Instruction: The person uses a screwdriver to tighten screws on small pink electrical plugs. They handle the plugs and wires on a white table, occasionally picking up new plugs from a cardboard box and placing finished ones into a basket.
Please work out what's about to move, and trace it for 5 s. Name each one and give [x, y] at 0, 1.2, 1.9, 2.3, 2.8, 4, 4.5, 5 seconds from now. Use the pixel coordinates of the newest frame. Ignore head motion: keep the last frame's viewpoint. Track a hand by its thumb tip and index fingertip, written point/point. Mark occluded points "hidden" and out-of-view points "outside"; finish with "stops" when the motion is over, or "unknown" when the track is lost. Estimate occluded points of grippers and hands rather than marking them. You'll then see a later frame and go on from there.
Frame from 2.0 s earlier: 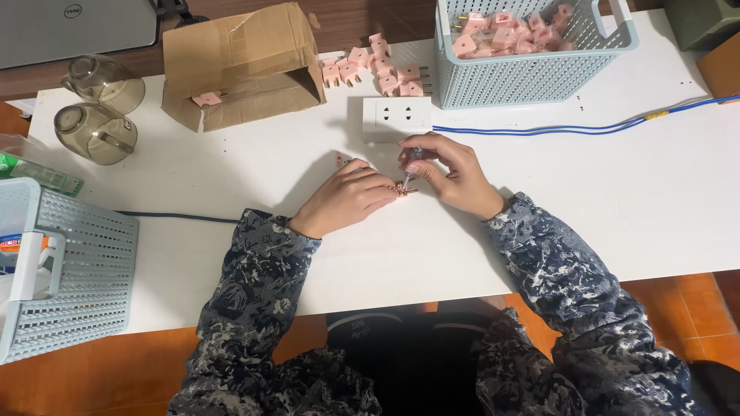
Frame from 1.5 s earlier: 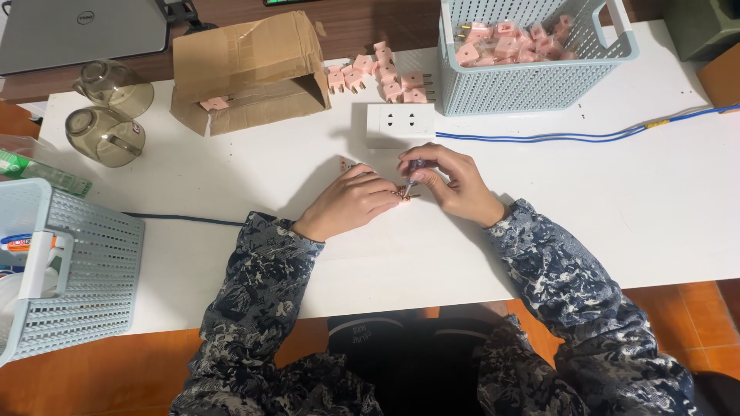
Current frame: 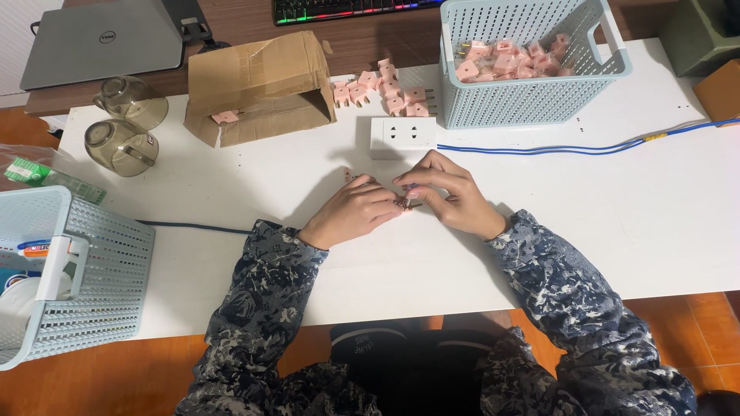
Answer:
clear-handled screwdriver: [410, 190] [414, 188] [413, 191] [413, 190] [413, 188] [434, 186] [424, 196] [424, 198]
right hand: [412, 192]/[400, 181] [416, 185]/[397, 174] [412, 189]/[399, 178] [410, 195]/[400, 181] [416, 187]/[402, 175] [413, 197]/[413, 190] [402, 209]/[411, 205] [401, 210]/[409, 206]

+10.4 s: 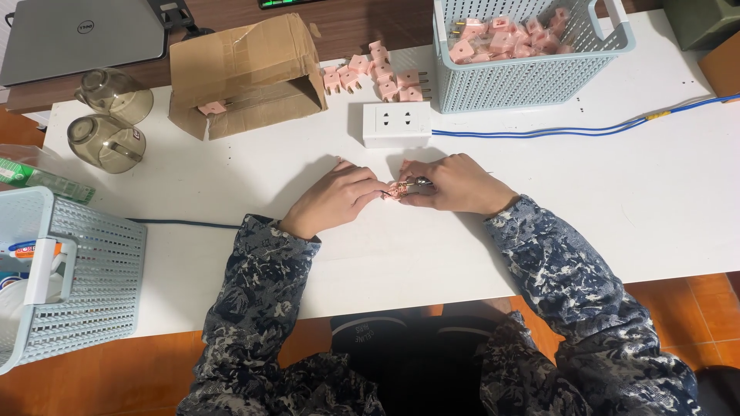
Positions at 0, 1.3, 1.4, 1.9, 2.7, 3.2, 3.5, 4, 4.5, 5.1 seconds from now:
clear-handled screwdriver: [423, 183] [423, 180] [424, 174] [425, 142] [426, 138] [426, 144] [416, 153] [413, 158] [405, 169] [405, 172]
small pink cord clamp: hidden [340, 162] [351, 165] [389, 178] [387, 182] [385, 183] [384, 183] [386, 184] hidden hidden
left hand: [379, 193]/[388, 190] [340, 172]/[341, 160] [355, 175]/[355, 159] [398, 193]/[396, 176] [397, 195]/[394, 179] [397, 196]/[397, 179] [395, 195]/[393, 179] [397, 195]/[391, 185] stops
right hand: [405, 199]/[406, 180] [406, 196]/[407, 177] [410, 184]/[406, 173] [417, 150]/[409, 123] [413, 149]/[412, 117] [426, 142]/[415, 120] [417, 153]/[406, 132] [412, 161]/[402, 142] [405, 167]/[388, 152] [396, 181]/[392, 156]

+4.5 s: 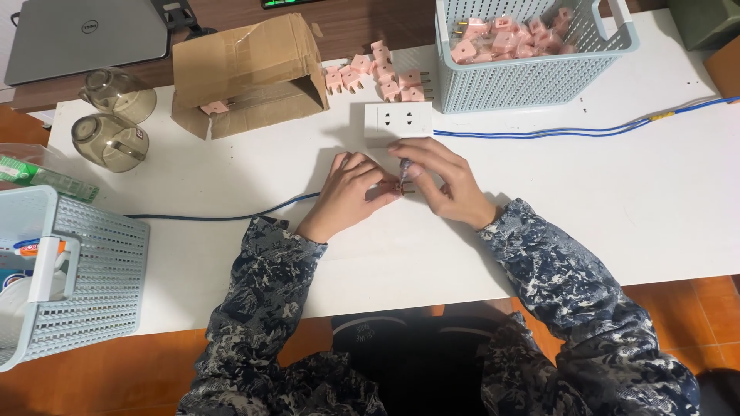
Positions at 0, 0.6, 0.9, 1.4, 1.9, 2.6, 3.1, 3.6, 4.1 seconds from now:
clear-handled screwdriver: [405, 169] [405, 172] [446, 141] [434, 166] [433, 177] [418, 186] stops
pink plug cover: [414, 169] [414, 169] [414, 169] [410, 166] [393, 173] [392, 188] stops
left hand: [396, 196]/[388, 187] [399, 196]/[391, 187] [397, 196]/[394, 181] [386, 177]/[388, 159] [380, 174]/[385, 173] [367, 165]/[371, 151] [331, 147]/[331, 140] [354, 170]/[351, 167] [353, 167]/[349, 165]
right hand: [405, 167]/[388, 152] [395, 181]/[392, 156] [429, 144]/[427, 119] [416, 170]/[421, 159] [395, 184]/[393, 167] [395, 200]/[395, 178] stops

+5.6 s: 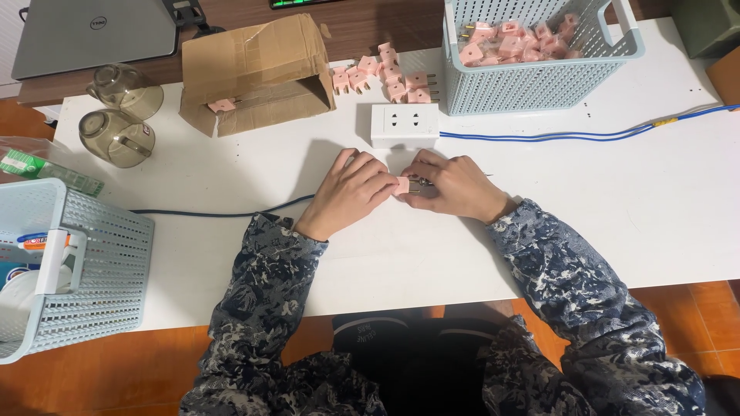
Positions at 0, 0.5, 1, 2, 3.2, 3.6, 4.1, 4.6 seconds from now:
clear-handled screwdriver: [423, 181] [429, 172] [398, 172] hidden [420, 167] [418, 170] [424, 173] [423, 166]
pink two-pin plug body: [401, 185] [403, 174] [350, 124] [340, 120] [375, 143] [382, 148] stops
pink plug cover: [401, 184] [403, 173] [350, 123] [340, 121] [375, 144] [382, 148] stops
left hand: [396, 185]/[392, 183] [395, 183]/[399, 176] [343, 135]/[341, 115] [341, 131]/[336, 115] [381, 153]/[384, 141] [385, 160]/[389, 150] [381, 161]/[390, 153] [379, 159]/[383, 157]
right hand: [402, 198]/[407, 175] [404, 186]/[409, 166] [385, 169]/[379, 159] [377, 163]/[373, 159] [395, 154]/[391, 150] stops

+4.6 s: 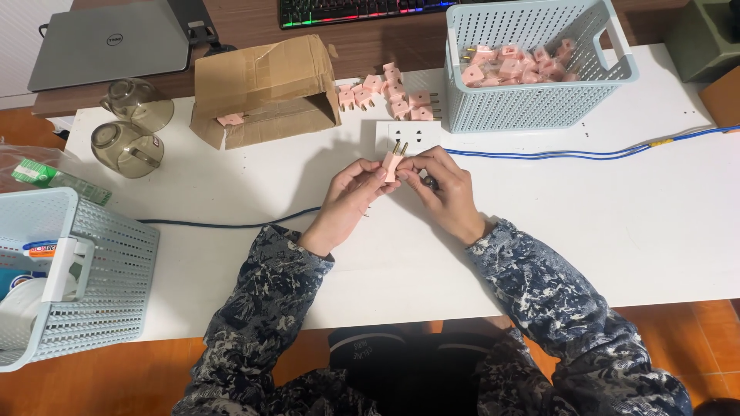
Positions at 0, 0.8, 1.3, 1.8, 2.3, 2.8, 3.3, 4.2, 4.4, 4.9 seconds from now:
clear-handled screwdriver: [429, 180] [438, 151] [425, 140] [420, 159] [418, 166] [418, 165] [413, 160] [415, 168] stops
pink two-pin plug body: [392, 165] [372, 147] [357, 140] [359, 141] [365, 144] stops
pink plug cover: [392, 166] [372, 148] [357, 141] [359, 142] [365, 145] stops
left hand: [385, 172]/[390, 171] [361, 155]/[367, 151] [345, 147]/[353, 141] [346, 147]/[355, 141] [352, 150]/[359, 142] stops
right hand: [401, 173]/[402, 167] [431, 143]/[420, 137] [427, 148]/[432, 120] [417, 164]/[420, 152] [413, 168]/[416, 160] [413, 168]/[415, 160] [410, 169]/[415, 153] [408, 172]/[409, 160] stops

